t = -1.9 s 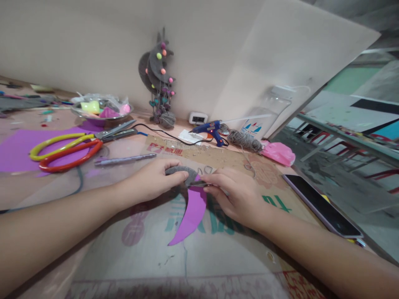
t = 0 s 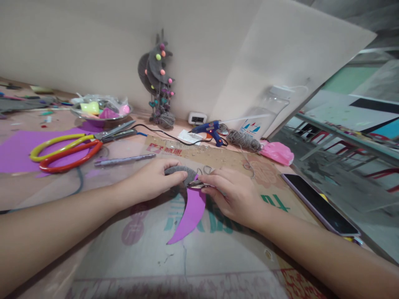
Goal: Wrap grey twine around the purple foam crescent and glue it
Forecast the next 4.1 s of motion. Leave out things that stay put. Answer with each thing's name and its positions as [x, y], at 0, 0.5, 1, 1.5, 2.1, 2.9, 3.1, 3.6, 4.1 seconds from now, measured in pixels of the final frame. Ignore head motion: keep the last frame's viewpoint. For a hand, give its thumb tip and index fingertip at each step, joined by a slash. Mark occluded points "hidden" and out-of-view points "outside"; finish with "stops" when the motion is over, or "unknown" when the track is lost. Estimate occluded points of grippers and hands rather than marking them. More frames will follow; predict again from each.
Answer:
purple foam crescent partly wrapped in twine: [196, 199] [195, 199] [196, 199] [200, 192] [196, 187] [196, 185] [198, 188] [194, 194] [192, 195]
small pink metal cutter: [198, 185] [197, 187] [201, 183] [216, 174] [214, 178] [213, 171] [213, 167] [206, 180] [199, 181]
left hand: [186, 174]/[182, 182] [186, 174]/[181, 183] [187, 174]/[183, 182] [187, 168]/[182, 177] [191, 169]/[191, 177] [189, 165]/[182, 179] [189, 164]/[181, 181] [190, 169]/[184, 183] [189, 170]/[181, 184]
right hand: [206, 187]/[199, 180] [205, 188]/[198, 181] [207, 186]/[200, 178] [205, 179]/[207, 175] [201, 179]/[202, 187] [206, 173]/[204, 180] [215, 172]/[208, 164] [208, 183]/[201, 176] [206, 183]/[199, 176]

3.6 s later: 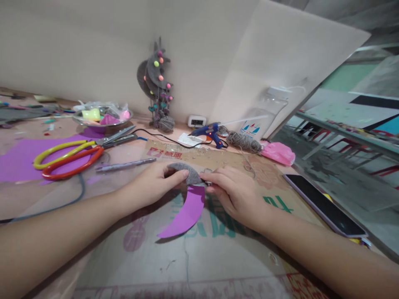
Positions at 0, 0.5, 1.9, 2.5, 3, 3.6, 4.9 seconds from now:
purple foam crescent partly wrapped in twine: [195, 198] [193, 199] [192, 198] [193, 199] [193, 199] [193, 198] [202, 165]
small pink metal cutter: [206, 184] [197, 185] [197, 186] [204, 186] [195, 189] [200, 182] hidden
left hand: [190, 172]/[185, 187] [189, 174]/[182, 188] [189, 174]/[181, 189] [188, 174]/[182, 189] [188, 174]/[182, 188] [188, 173]/[182, 188] [187, 161]/[179, 169]
right hand: [209, 187]/[201, 179] [207, 187]/[200, 180] [207, 188]/[201, 182] [207, 187]/[201, 180] [204, 190]/[199, 183] [210, 185]/[205, 174] [226, 172]/[218, 165]

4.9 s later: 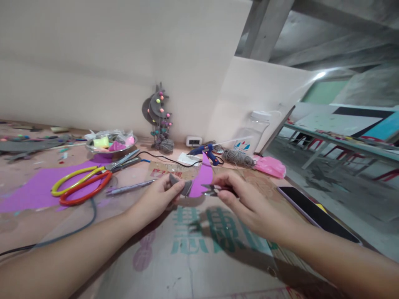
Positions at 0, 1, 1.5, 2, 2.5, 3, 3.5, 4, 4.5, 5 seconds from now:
purple foam crescent partly wrapped in twine: [199, 184] [194, 175] [197, 181] [196, 182] [194, 183] [190, 183] stops
small pink metal cutter: [213, 191] [242, 180] [212, 181] [206, 179] stops
blue hot glue gun: [205, 149] [205, 149] [205, 149] [205, 150] [223, 144] [224, 192] [219, 200] stops
right hand: [219, 190]/[212, 184] [244, 190]/[231, 192] [209, 170]/[207, 168] [202, 158]/[206, 155] [213, 152]/[211, 154] [217, 199]/[218, 200] [211, 208]/[219, 208] stops

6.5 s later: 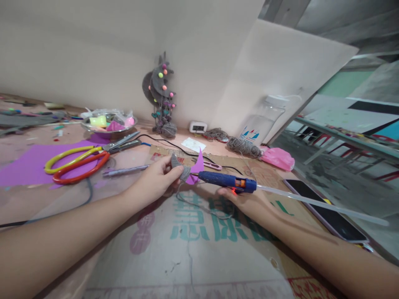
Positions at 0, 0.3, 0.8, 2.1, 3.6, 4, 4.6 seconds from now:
purple foam crescent partly wrapped in twine: [194, 172] [195, 172] [195, 174] [199, 176] [203, 177] [199, 173] [198, 171]
blue hot glue gun: [228, 181] [228, 180] [228, 178] [243, 135] [213, 136] stops
grey twine strand: [206, 212] [206, 212] [206, 212] [206, 212] [206, 212] [181, 193] [186, 190]
right hand: [217, 186]/[217, 186] [217, 184]/[215, 180] [218, 183]/[219, 184] [236, 139]/[232, 148] unknown

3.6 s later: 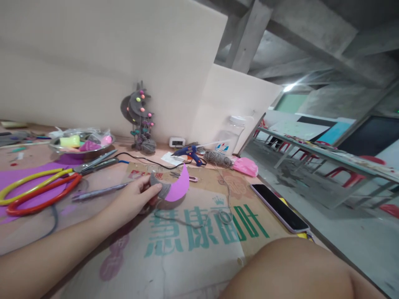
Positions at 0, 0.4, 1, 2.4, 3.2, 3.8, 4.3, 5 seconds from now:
purple foam crescent partly wrapped in twine: [175, 190] [171, 187] [171, 184] [173, 197] [178, 202] [166, 200] [166, 205] [169, 212]
grey twine strand: [184, 223] [158, 209] [164, 205] [178, 195] [184, 193] [179, 190] stops
left hand: [163, 185]/[155, 194] [160, 181]/[154, 190] [159, 180]/[153, 188] [169, 204]/[166, 195] [170, 210]/[166, 201] [164, 185]/[164, 182] [161, 185]/[155, 197] [164, 187]/[163, 199]

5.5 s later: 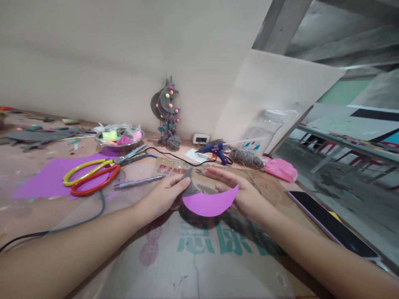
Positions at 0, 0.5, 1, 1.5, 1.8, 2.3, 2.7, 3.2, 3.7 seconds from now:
purple foam crescent partly wrapped in twine: [203, 203] [206, 211] [202, 200] [203, 192] [209, 188] [198, 201] stops
grey twine strand: [203, 189] [202, 196] [201, 186] [206, 201] [211, 195] [209, 198] [203, 220] [212, 221] [212, 221]
right hand: [213, 185]/[206, 170] [203, 196]/[205, 197] [210, 189]/[206, 181] [205, 193]/[210, 201] [212, 193]/[212, 193] [215, 197]/[213, 193] [206, 193]/[209, 203] [222, 167]/[224, 166] [211, 156]/[214, 155]

